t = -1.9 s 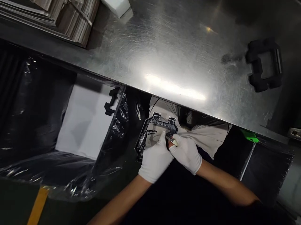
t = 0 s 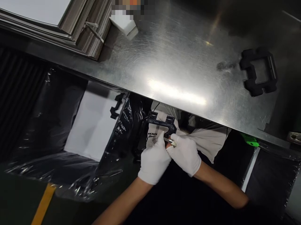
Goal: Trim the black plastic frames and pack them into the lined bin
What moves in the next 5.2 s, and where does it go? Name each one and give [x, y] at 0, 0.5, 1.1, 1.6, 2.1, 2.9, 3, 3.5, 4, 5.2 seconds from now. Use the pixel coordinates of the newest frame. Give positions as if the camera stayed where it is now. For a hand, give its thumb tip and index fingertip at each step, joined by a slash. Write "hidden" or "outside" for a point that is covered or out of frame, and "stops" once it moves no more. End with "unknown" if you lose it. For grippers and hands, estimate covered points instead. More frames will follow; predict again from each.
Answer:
black plastic frame: [154, 134] [155, 131] [162, 133] [163, 131] [139, 131] [192, 78] [195, 77] [199, 77] [176, 80] [105, 116]
slim utility knife: [170, 142] [191, 135] [163, 149] [166, 145] [189, 141] [185, 104] [185, 102] [193, 93] [219, 89] [210, 92]
left hand: [166, 145]/[161, 133] [166, 145]/[164, 137] [171, 152]/[166, 154] [172, 149]/[168, 150] [133, 137]/[147, 142] [192, 72]/[195, 90] [194, 72]/[197, 91] [199, 72]/[200, 91] [165, 64]/[162, 89] [130, 142]/[118, 135]
right hand: [171, 143]/[171, 146] [189, 137]/[186, 140] [167, 150]/[166, 151] [168, 148]/[166, 146] [190, 143]/[189, 152] [195, 104]/[194, 106] [196, 103]/[196, 107] [204, 92]/[196, 100] [209, 84]/[201, 75] [143, 50]/[138, 50]

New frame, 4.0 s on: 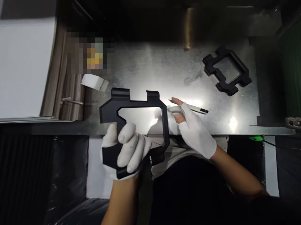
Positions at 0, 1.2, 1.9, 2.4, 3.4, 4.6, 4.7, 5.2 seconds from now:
black plastic frame: [135, 128] [93, 177] [122, 169] [128, 172] [126, 174] [136, 168] [136, 169] [137, 172]
slim utility knife: [190, 107] [184, 112] stops
white sponge block: [93, 82] [93, 82] [118, 146] [128, 151] [125, 170] [133, 164] [133, 171] [132, 166]
left hand: [116, 125]/[123, 145] [121, 192]/[108, 190] [129, 181]/[129, 173] [134, 179]/[135, 176] [132, 184]/[133, 180] [145, 175]/[134, 154] [144, 176]/[135, 155] [143, 179]/[135, 157]
right hand: [174, 111]/[168, 102] [107, 106]/[106, 105] [113, 168]/[97, 158] [124, 171]/[111, 164] [124, 171]/[114, 166] [130, 181]/[121, 177] [129, 184]/[118, 179] [128, 184]/[121, 180]

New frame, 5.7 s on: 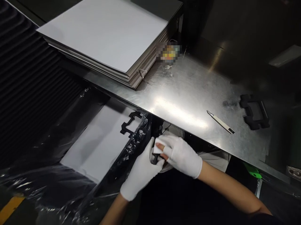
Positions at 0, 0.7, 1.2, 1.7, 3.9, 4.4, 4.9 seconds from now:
black plastic frame: [155, 154] [154, 140] [153, 145] [153, 136] [110, 114] stops
black plastic frame: [254, 112] [254, 112] [254, 112] [254, 112] [254, 112] [255, 107] [179, 144]
slim utility knife: [221, 122] [221, 122] [221, 122] [221, 122] [221, 122] [221, 122] [213, 116]
white sponge block: [159, 146] [152, 163] [162, 144] [151, 165] [160, 70] stops
left hand: [162, 160]/[155, 138] [159, 161]/[150, 137] [158, 159]/[148, 137] [156, 162]/[148, 139] unknown
right hand: [158, 160]/[151, 152] [151, 164]/[145, 156] [157, 155]/[151, 145] [155, 163]/[150, 156] [170, 86]/[170, 79] [242, 120]/[246, 119] [214, 119]/[214, 117]

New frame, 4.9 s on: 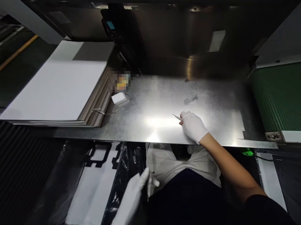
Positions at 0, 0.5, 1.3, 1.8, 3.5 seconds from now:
black plastic frame: [140, 164] [160, 168] [163, 167] [159, 168] [136, 161]
slim utility knife: [180, 119] [169, 178] [166, 179] [180, 176] [204, 156]
left hand: [148, 167]/[148, 190] [169, 185]/[167, 181] [168, 187]/[167, 186] [168, 182]/[165, 180] [123, 153]/[140, 174]
right hand: [182, 121]/[183, 118] [171, 179]/[176, 186] [167, 179]/[170, 185] [180, 176]/[184, 187] [204, 156]/[201, 159]

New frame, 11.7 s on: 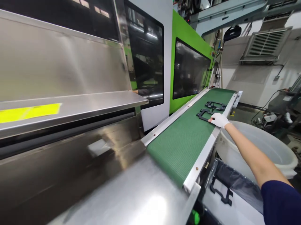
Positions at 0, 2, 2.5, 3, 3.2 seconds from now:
black plastic frame: [215, 106] [128, 207] [127, 210] stops
thin black plastic sprue: hidden outside [264, 166] hidden hidden
right hand: [210, 120]/[211, 121] outside [246, 156]/[232, 158] outside outside

